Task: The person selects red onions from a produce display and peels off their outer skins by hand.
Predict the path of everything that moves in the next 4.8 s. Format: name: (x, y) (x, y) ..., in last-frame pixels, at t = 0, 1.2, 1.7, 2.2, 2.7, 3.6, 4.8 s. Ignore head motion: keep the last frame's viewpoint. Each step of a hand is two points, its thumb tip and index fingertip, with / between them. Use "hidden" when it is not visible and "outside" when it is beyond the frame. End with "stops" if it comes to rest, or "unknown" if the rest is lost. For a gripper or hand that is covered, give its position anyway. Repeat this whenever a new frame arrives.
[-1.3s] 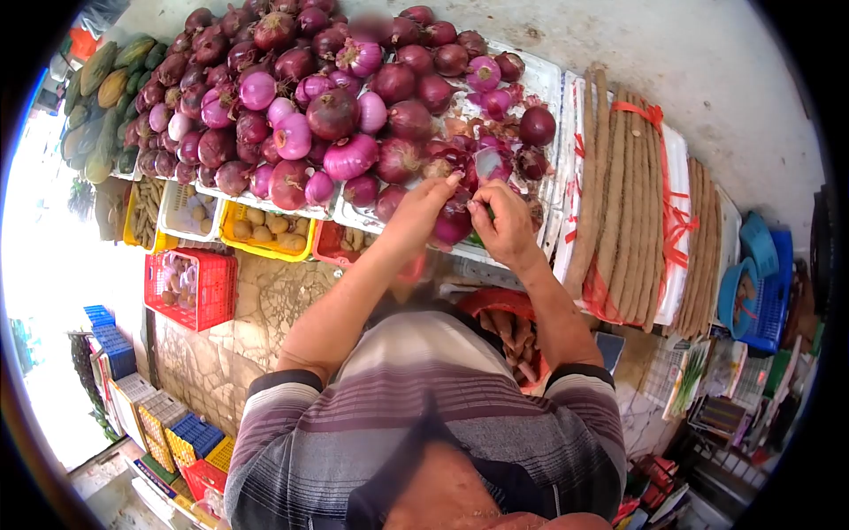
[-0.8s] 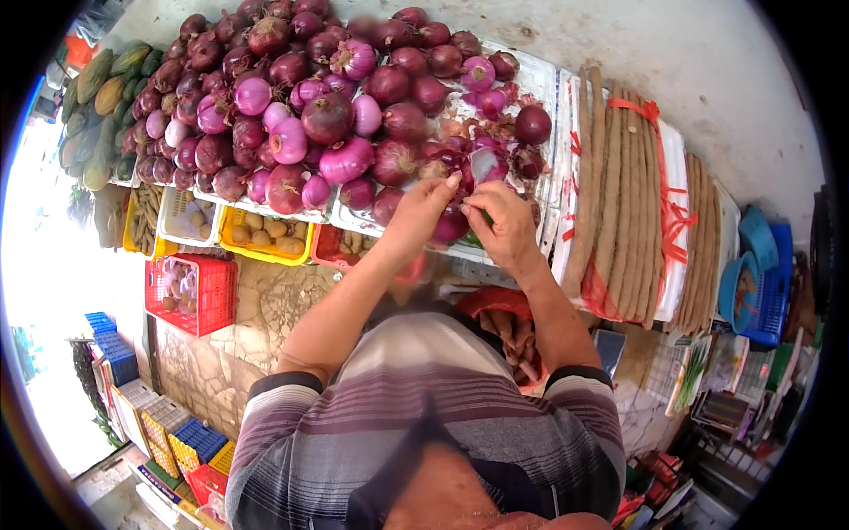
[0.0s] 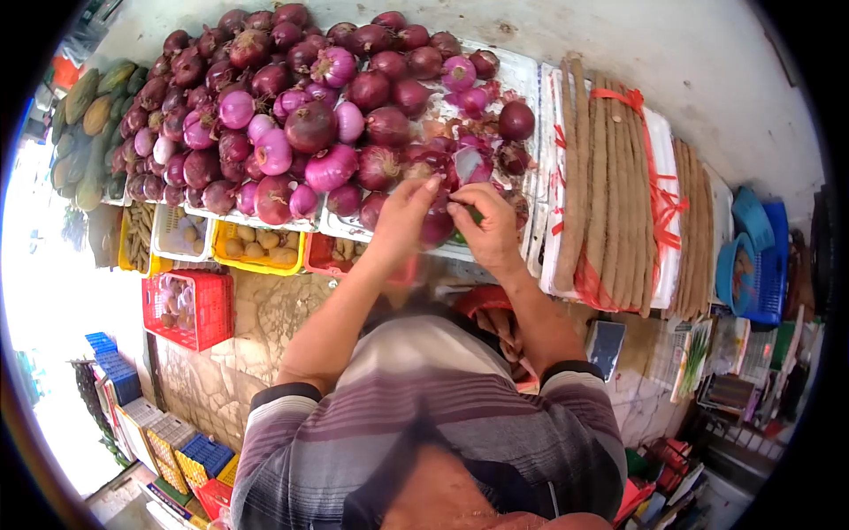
red onion: (435, 223) (441, 205) (446, 194) (441, 194) (454, 186) (433, 193) (227, 157)
left hand: (431, 182)/(435, 186) (428, 177)/(437, 171) (420, 159)/(446, 171) (426, 163)/(441, 162) (423, 192)/(432, 161) (432, 195)/(417, 162) (202, 153)/(211, 146)
right hand: (457, 207)/(458, 199) (478, 202)/(474, 192) (440, 203)/(456, 164) (452, 167)/(444, 160) (468, 154)/(457, 153) (455, 167)/(443, 165) (463, 154)/(459, 163)

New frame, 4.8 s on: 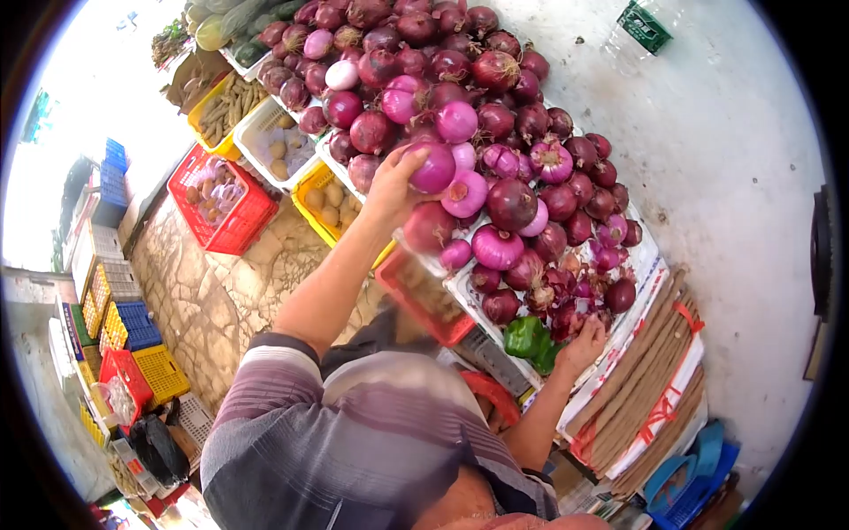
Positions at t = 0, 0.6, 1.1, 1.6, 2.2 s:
red onion: (431, 167) (492, 154) stops
cup-shaped onion peel with white inside: (585, 288) (585, 288) (580, 319) (580, 305) (550, 297)
left hand: (425, 151)/(426, 142) (489, 139)/(485, 132) (512, 262)/(517, 251) (564, 302)/(563, 292) (558, 265)/(570, 276)
right hand: (593, 317)/(585, 320) (598, 320)/(594, 321) (590, 314)/(603, 311) (599, 305)/(605, 303) (601, 295)/(611, 275)

